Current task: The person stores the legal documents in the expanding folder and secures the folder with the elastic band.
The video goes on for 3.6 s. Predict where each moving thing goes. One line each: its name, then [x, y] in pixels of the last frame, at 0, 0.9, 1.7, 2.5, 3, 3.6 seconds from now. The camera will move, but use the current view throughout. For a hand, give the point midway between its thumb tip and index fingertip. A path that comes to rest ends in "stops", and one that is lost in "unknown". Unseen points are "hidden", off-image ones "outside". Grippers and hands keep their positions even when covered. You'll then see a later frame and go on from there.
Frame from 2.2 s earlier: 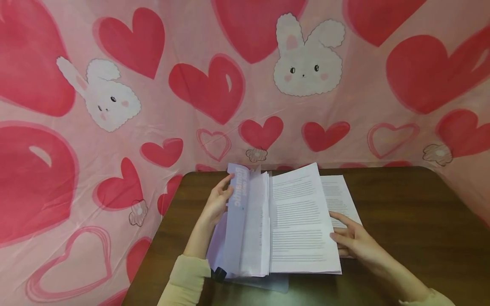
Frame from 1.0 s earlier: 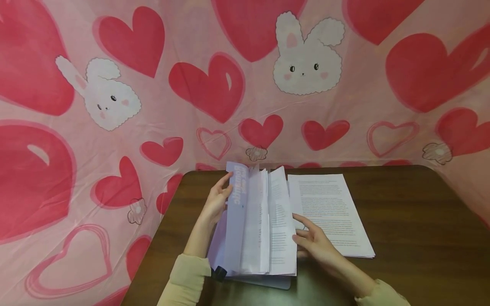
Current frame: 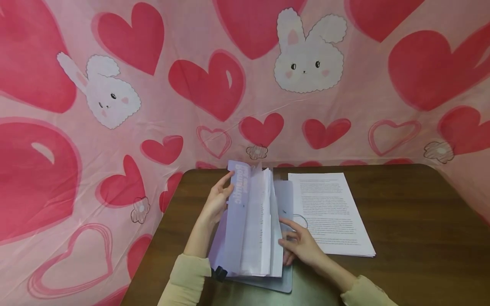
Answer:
stack of printed white documents: [328, 212] [328, 212] [326, 212] [338, 217] [344, 215] [342, 216]
right hand: [279, 232] [285, 228] [334, 211] [364, 211] [378, 223] [379, 222]

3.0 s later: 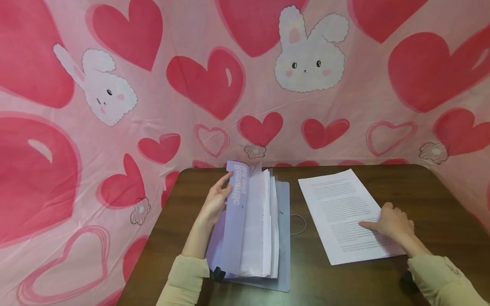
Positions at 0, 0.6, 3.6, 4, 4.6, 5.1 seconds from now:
stack of printed white documents: [346, 215] [345, 215] hidden [345, 222] [333, 233] [322, 226]

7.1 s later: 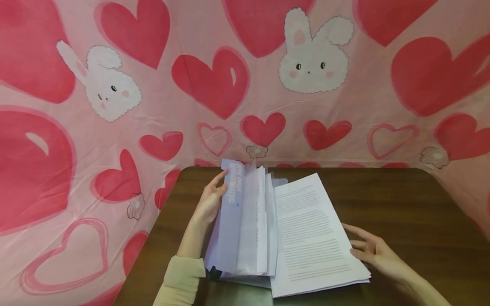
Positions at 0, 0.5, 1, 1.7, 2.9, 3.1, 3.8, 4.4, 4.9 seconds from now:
purple expanding folder: [241, 226] [241, 226] [242, 226] [247, 227] [263, 231] [266, 235] [270, 236] stops
stack of printed white documents: [312, 238] [302, 230] [299, 226] [293, 229] [294, 233] hidden hidden hidden hidden
left hand: [227, 177] [228, 178] [229, 178] [234, 179] [246, 181] [255, 184] [285, 192] [300, 199] [297, 214]
right hand: [349, 240] [337, 240] [332, 237] [304, 238] [296, 240] [301, 241] [326, 227] stops

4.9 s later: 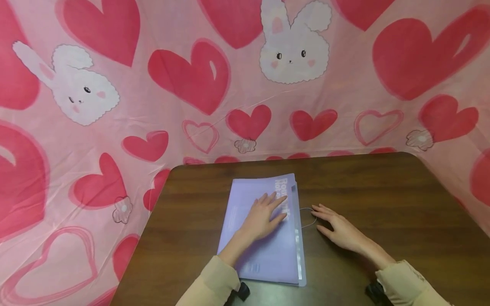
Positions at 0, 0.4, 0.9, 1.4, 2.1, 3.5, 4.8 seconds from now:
left hand: [286, 208] [268, 218] [240, 220] [232, 223] stops
right hand: [315, 222] [314, 222] [316, 218] [315, 223] [304, 225] [280, 226] [276, 231]

